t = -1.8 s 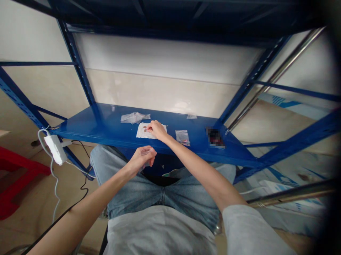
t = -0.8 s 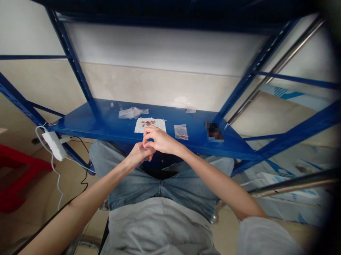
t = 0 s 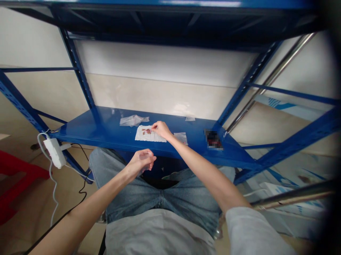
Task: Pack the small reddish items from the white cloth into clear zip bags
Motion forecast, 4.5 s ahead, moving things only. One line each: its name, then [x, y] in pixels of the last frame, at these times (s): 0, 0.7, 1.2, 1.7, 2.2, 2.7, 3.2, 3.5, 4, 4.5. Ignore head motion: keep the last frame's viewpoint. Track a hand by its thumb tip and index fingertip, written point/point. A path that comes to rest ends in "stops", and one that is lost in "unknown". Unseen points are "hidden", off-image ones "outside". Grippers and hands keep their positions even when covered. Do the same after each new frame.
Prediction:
clear zip bag: [145, 160] [143, 160] [145, 159] [145, 159] [146, 161] [147, 158] [150, 148] [154, 150] [153, 156] [149, 155]
left hand: [158, 157]/[152, 159] [157, 155]/[152, 158] [157, 156]/[152, 158] [157, 157]/[152, 161] [156, 161]/[151, 167] [159, 156]/[153, 159] [161, 146]/[157, 151] [166, 150]/[160, 156] [164, 157]/[159, 163] [162, 151]/[158, 157]
right hand: [152, 130]/[151, 130] [151, 130]/[151, 130] [150, 129]/[150, 130] [147, 152]/[148, 154] [146, 154]/[146, 158] [147, 144]/[147, 149] [155, 129]/[152, 123] [154, 130]/[151, 130] [154, 129]/[154, 131] unknown

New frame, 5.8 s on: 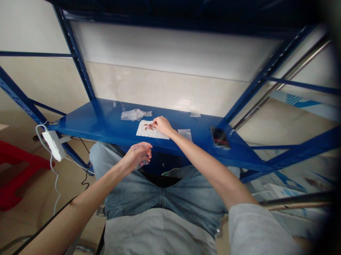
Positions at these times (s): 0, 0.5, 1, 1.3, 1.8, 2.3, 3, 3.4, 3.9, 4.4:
clear zip bag: [142, 156] [141, 154] [142, 157] [142, 170] [158, 178] [164, 166] [169, 167] [167, 174] [171, 175] [167, 179]
small reddish bead: hidden hidden [156, 125] [151, 140] hidden hidden hidden hidden hidden hidden
left hand: [150, 147]/[152, 148] [148, 145]/[150, 147] [153, 153]/[152, 154] [157, 168]/[157, 166] [171, 184]/[171, 182] [171, 180]/[173, 173] [170, 175]/[173, 167] [166, 161]/[163, 164] [167, 161]/[164, 164] [170, 168]/[168, 170]
right hand: [155, 125]/[153, 126] [155, 127]/[156, 127] [156, 126]/[156, 127] [153, 140]/[153, 141] [163, 172]/[162, 174] [170, 159]/[171, 166] [175, 156]/[172, 148] [172, 163]/[170, 152] [176, 165]/[174, 157] [169, 166]/[170, 166]

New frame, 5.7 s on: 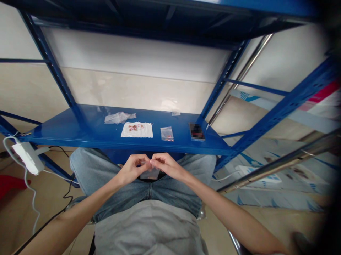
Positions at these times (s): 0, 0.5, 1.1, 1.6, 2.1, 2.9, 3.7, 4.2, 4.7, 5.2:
clear zip bag: [150, 170] [149, 168] [152, 172] [169, 127] [163, 128] stops
clear zip bag: hidden hidden hidden hidden hidden [119, 97] [151, 150] [151, 154] [150, 158] [153, 158]
left hand: [153, 163]/[151, 167] [149, 161]/[140, 171] [151, 163]/[146, 174] [149, 158]/[143, 172] [152, 157]/[145, 171] [155, 174]/[147, 179] [151, 166]/[151, 167] [150, 164]/[150, 164] [145, 160]/[145, 163] [154, 171]/[158, 151]
right hand: [150, 162]/[154, 168] [153, 158]/[158, 161] [150, 159]/[152, 163] [169, 119]/[171, 123] [146, 119]/[145, 118] [125, 102]/[123, 102] [152, 162]/[145, 152] [154, 160]/[148, 145] [153, 159]/[152, 141] [155, 156]/[153, 143]

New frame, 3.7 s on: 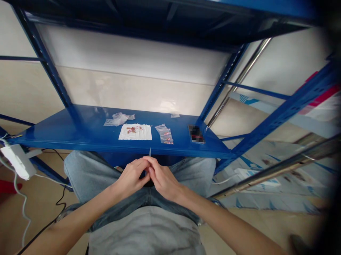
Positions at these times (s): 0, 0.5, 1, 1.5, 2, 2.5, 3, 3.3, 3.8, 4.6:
clear zip bag: [150, 155] [150, 159] [149, 163] [152, 164] [149, 164] [147, 164] [142, 172] hidden hidden [140, 165]
left hand: [150, 171]/[150, 173] [149, 169]/[149, 170] [144, 165]/[143, 168] [153, 177]/[157, 156] [146, 166]/[154, 156] [147, 166]/[152, 161] [145, 170]/[149, 166] [149, 179]/[152, 178] [150, 183]/[152, 177] [140, 165]/[140, 165]
right hand: [151, 167]/[144, 157] [153, 166]/[147, 150] [152, 164]/[151, 145] [154, 161]/[153, 147] [153, 161]/[152, 153] [153, 165]/[144, 168] [147, 178]/[138, 176] [144, 188]/[140, 185] [145, 190]/[140, 185] [151, 174]/[140, 172]

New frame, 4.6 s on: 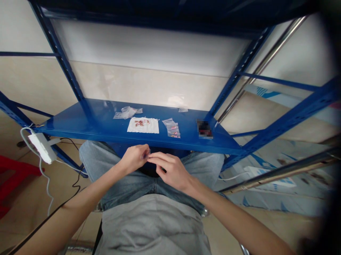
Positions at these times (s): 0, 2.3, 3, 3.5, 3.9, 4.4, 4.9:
clear zip bag: [148, 155] [141, 148] [139, 148] [139, 148] [138, 148] [140, 152] [141, 153]
left hand: [148, 156]/[148, 156] [150, 149]/[146, 150] [150, 147]/[144, 149] [150, 148]/[144, 149] [149, 148]/[144, 150] [152, 151]/[147, 153] [153, 153]/[149, 155]

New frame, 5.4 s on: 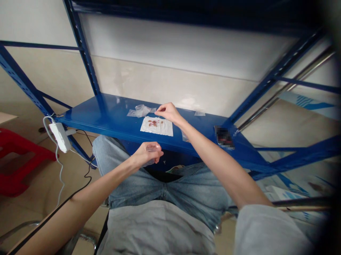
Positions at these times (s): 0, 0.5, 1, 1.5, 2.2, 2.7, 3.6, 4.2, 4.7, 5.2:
clear zip bag: [152, 152] [150, 152] [151, 152] [146, 148] [148, 150] [151, 153] [149, 151] [151, 153] [156, 159] [173, 157]
small reddish bead: [155, 113] [150, 147] hidden hidden hidden hidden hidden hidden hidden hidden
left hand: [166, 152]/[159, 154] [164, 152]/[157, 156] [164, 151]/[158, 152] [158, 141]/[154, 146] [161, 145]/[156, 148] [166, 152]/[159, 155] [160, 141]/[159, 147] [166, 151]/[157, 153] [170, 160]/[164, 163] [175, 170]/[177, 165]
right hand: [155, 113]/[156, 115] [151, 145]/[153, 149] [165, 112]/[163, 115] [160, 120]/[158, 120] [153, 125]/[151, 125] [152, 141]/[154, 145] [162, 121]/[160, 121] [158, 126]/[159, 126] [158, 149]/[158, 155] [180, 148]/[177, 155]

